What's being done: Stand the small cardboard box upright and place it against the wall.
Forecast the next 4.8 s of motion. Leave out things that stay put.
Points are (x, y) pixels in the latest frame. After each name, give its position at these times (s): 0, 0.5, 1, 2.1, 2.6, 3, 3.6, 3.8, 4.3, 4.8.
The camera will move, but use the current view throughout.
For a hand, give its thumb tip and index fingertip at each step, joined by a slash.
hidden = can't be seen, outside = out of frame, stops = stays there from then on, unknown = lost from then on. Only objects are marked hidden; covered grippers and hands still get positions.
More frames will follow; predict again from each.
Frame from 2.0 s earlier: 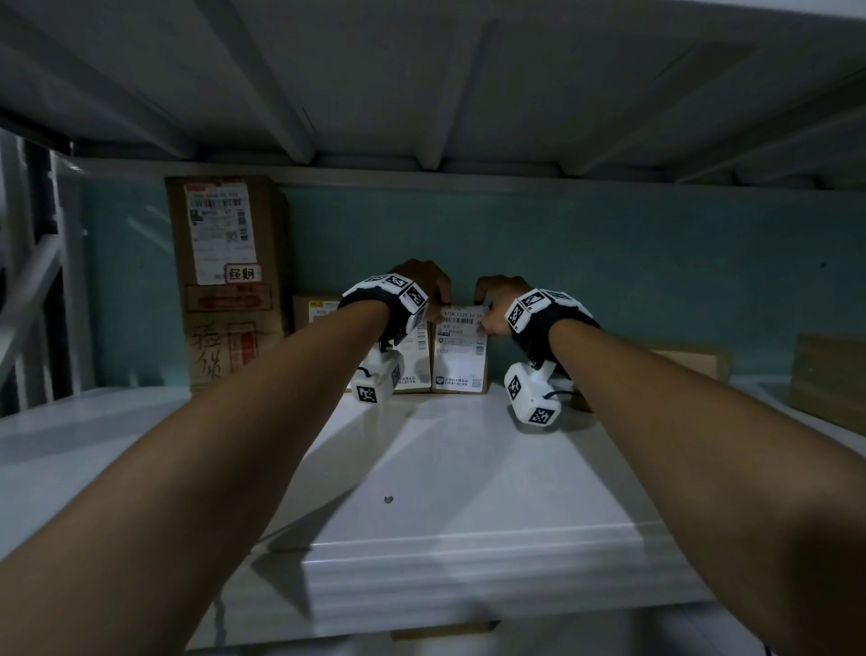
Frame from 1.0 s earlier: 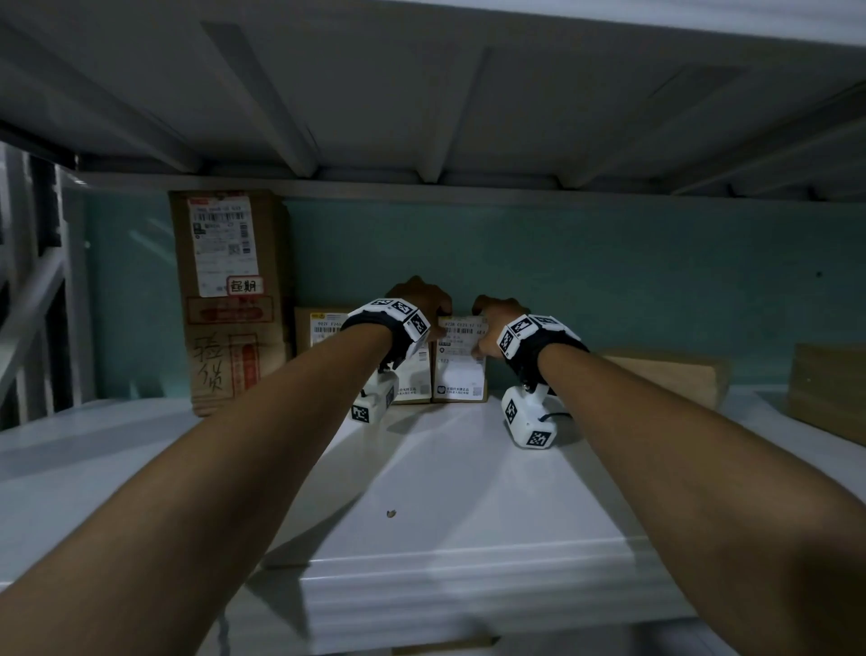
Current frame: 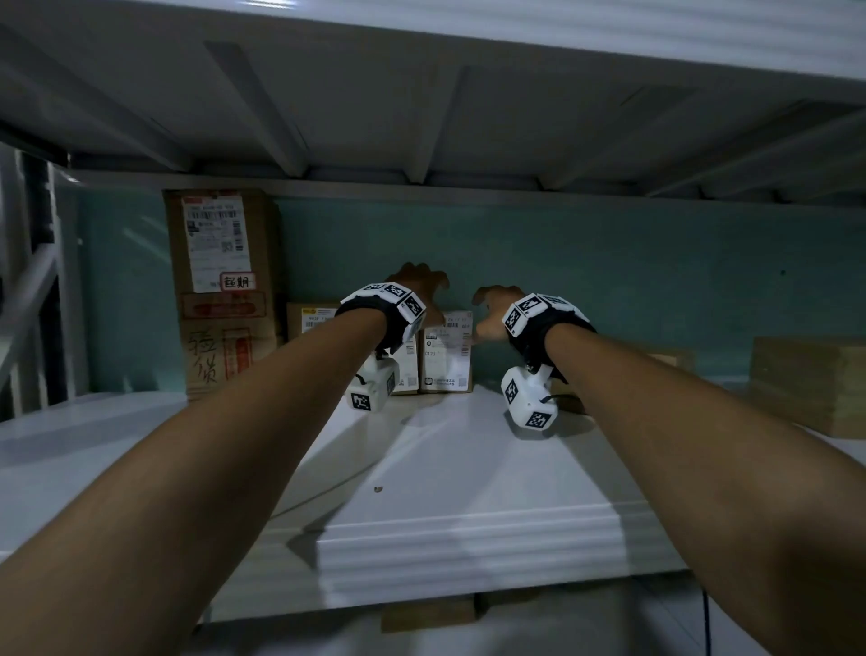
small cardboard box with yellow-cornered label: (656, 363) (656, 363) (656, 363) (640, 359) (617, 354) (612, 349) (603, 351) (602, 360) (572, 360) (553, 367)
left hand: (438, 318)/(445, 281) (479, 310)/(475, 283) (527, 325)/(522, 307) (557, 378)/(559, 303) (547, 372)/(546, 305) (543, 364)/(536, 302) (564, 328)/(543, 253) (564, 329)/(544, 261) (556, 328)/(542, 281) (526, 325)/(511, 304)
right hand: (470, 334)/(477, 302) (516, 335)/(525, 302) (583, 347)/(594, 319) (604, 300)/(615, 315) (592, 272)/(604, 302) (625, 280)/(632, 299) (573, 272)/(585, 287) (560, 313)/(570, 283) (546, 344)/(558, 305) (539, 349)/(549, 318)

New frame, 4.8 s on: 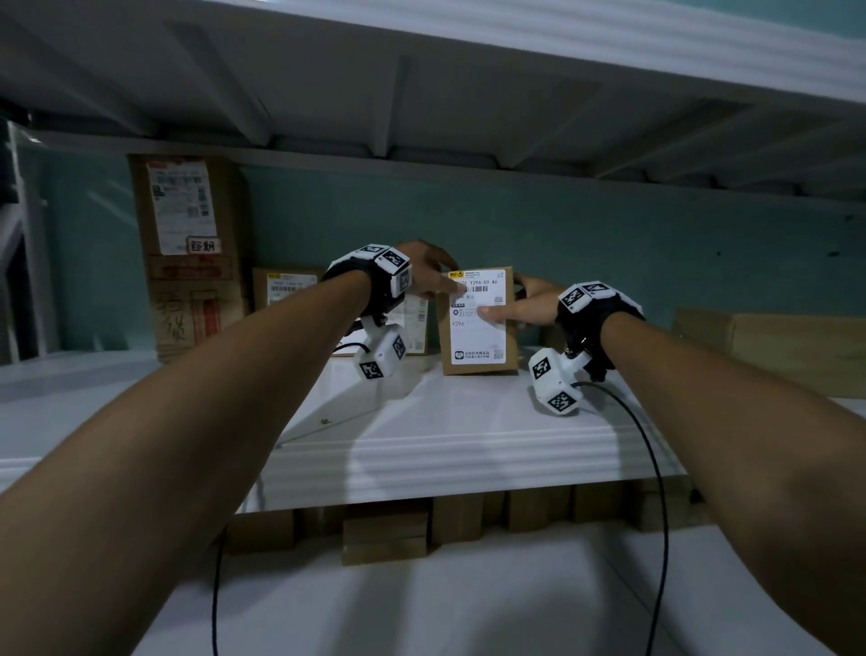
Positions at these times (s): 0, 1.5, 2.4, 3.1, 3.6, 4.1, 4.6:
small cardboard box with yellow-cornered label: (478, 321) (492, 313) (488, 311) (487, 308) (488, 306) (489, 305) (498, 302)
left hand: (467, 288)/(457, 271) (449, 282)/(453, 271) (443, 282)/(447, 271) stops
right hand: (479, 311)/(493, 286) (496, 295)/(493, 276) (493, 296)/(488, 275) (490, 294)/(484, 275) stops

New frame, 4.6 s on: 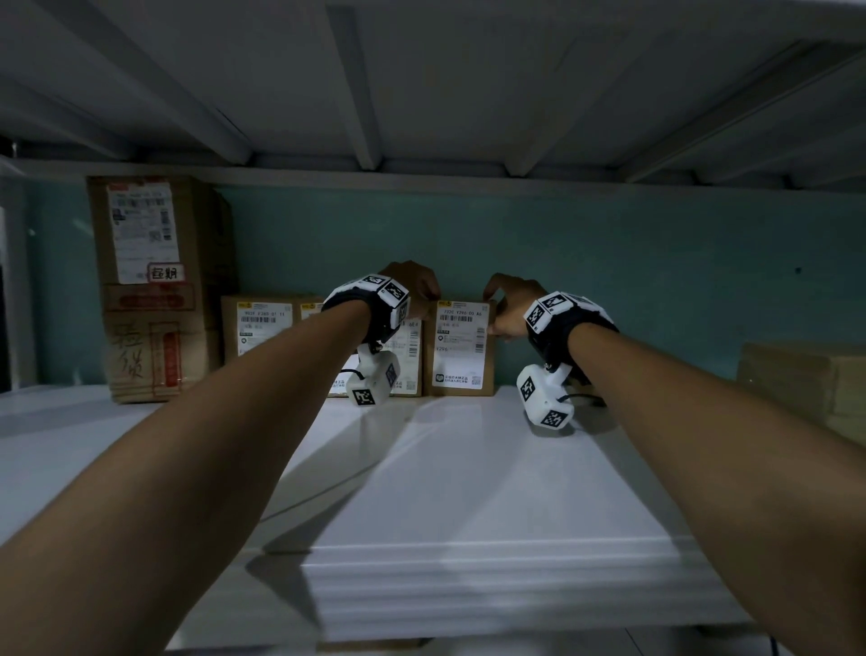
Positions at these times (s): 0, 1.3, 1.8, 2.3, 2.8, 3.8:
small cardboard box with yellow-cornered label: (460, 348) (507, 369) stops
small cardboard box with red-cornered label: hidden (628, 381) (628, 381) (628, 381) (628, 381) (652, 382)
left hand: (431, 308)/(439, 296) (474, 303)/(479, 265) (526, 303)/(531, 271) (548, 307)/(547, 279) (581, 319)/(573, 311) (606, 346)/(597, 346)
right hand: (488, 326)/(486, 303) (546, 319)/(550, 294) (593, 317)/(599, 294) (614, 319)/(619, 299) (623, 329)/(631, 312) (629, 354)/(635, 350)

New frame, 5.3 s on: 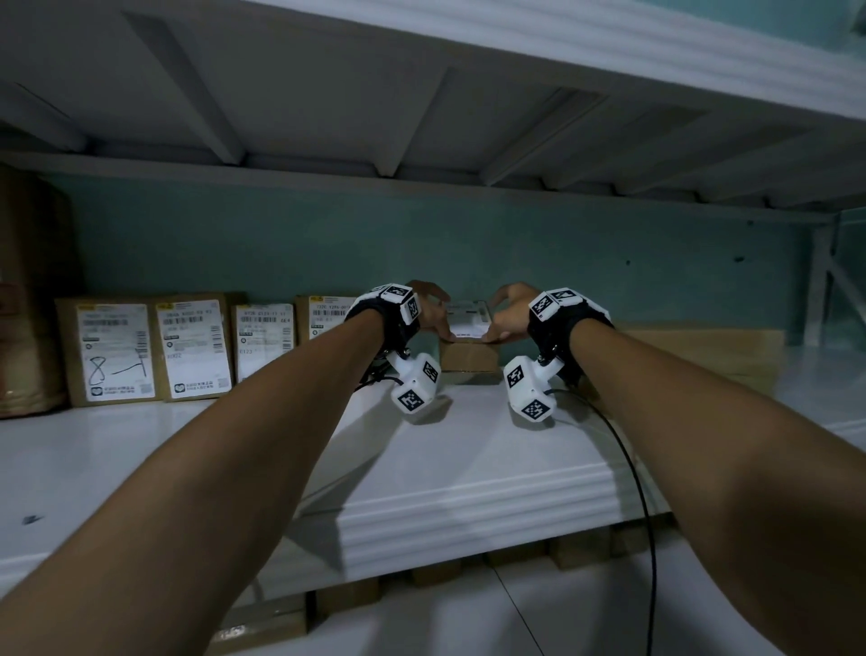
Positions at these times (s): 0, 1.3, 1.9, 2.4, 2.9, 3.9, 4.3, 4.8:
small cardboard box with red-cornered label: (470, 335) (401, 306) (404, 322) (404, 336) (395, 344) (376, 341) stops
left hand: (453, 335)/(447, 302) (386, 315)/(390, 267) (376, 310)/(387, 284) (378, 297)/(389, 298) (361, 298)/(384, 294) (360, 294)/(384, 294) stops
right hand: (482, 339)/(486, 312) (425, 328)/(424, 308) (423, 333)/(426, 319) (435, 336)/(433, 276) (417, 327)/(424, 298) (411, 326)/(412, 295) stops

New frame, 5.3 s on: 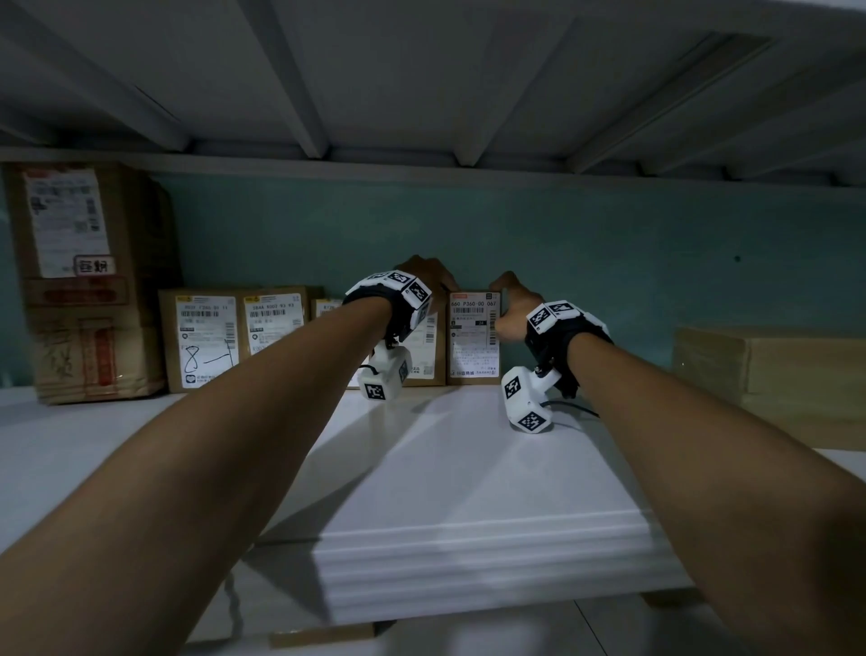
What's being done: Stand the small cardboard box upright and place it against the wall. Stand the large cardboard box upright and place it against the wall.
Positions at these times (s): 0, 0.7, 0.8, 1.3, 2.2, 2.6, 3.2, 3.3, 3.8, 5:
small cardboard box with red-cornered label: (474, 337) (475, 340) (476, 340) (508, 327) stops
large long cardboard box: (785, 383) (785, 383) (785, 383) (785, 383) (785, 383) (785, 383) (785, 383) (785, 383) (785, 383) (748, 367)
left hand: (441, 287)/(458, 286) (443, 290)/(457, 287) (442, 289)/(457, 285) (446, 297)/(458, 291) (459, 292)/(468, 290) (496, 296)/(506, 288) (597, 310)/(608, 254) (614, 310)/(626, 255) (685, 312)/(682, 279) (730, 354)/(692, 316)
right hand: (493, 322)/(493, 290) (492, 328)/(490, 292) (494, 329)/(490, 293) (501, 325)/(496, 280) (509, 310)/(541, 264) (552, 316)/(571, 269) (672, 317)/(688, 284) (687, 315)/(705, 286) (774, 323)/(795, 301) (810, 298)/(826, 324)

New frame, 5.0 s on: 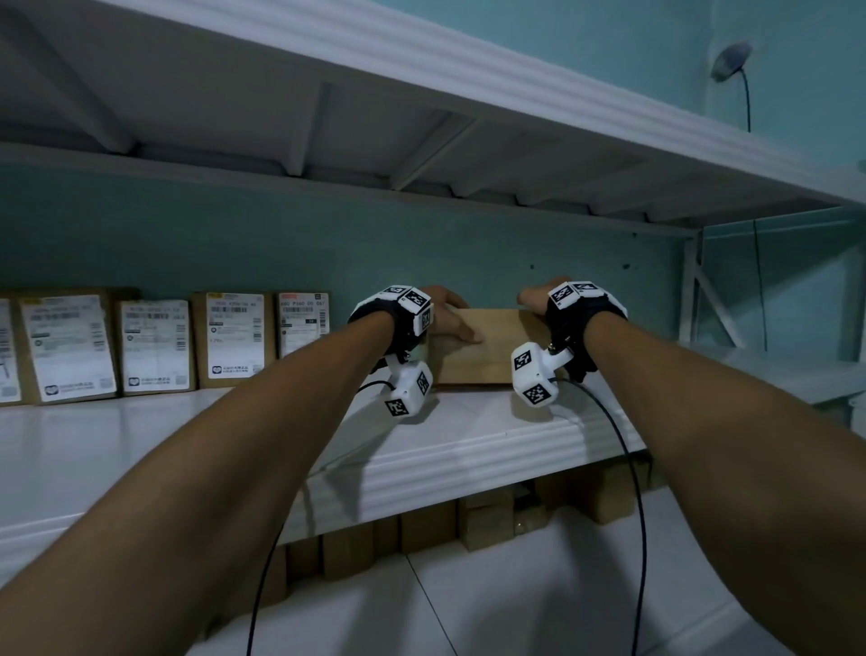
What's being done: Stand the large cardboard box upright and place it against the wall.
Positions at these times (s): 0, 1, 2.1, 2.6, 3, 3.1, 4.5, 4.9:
large long cardboard box: (487, 346) (418, 319) (387, 299) (374, 312) (362, 319) (360, 319) (354, 317) (353, 317)
left hand: (483, 338)/(468, 311) (393, 273)/(382, 278) (408, 298)/(372, 263) (381, 316)/(356, 245) (358, 312)/(351, 259) (356, 311)/(350, 262) (346, 304)/(340, 265) (344, 308)/(339, 265)
right hand: (527, 296)/(541, 313) (471, 249)/(481, 266) (431, 222)/(455, 243) (403, 286)/(419, 254) (397, 291)/(392, 260) (398, 290)/(391, 261) (385, 291)/(384, 260) (383, 290)/(381, 260)

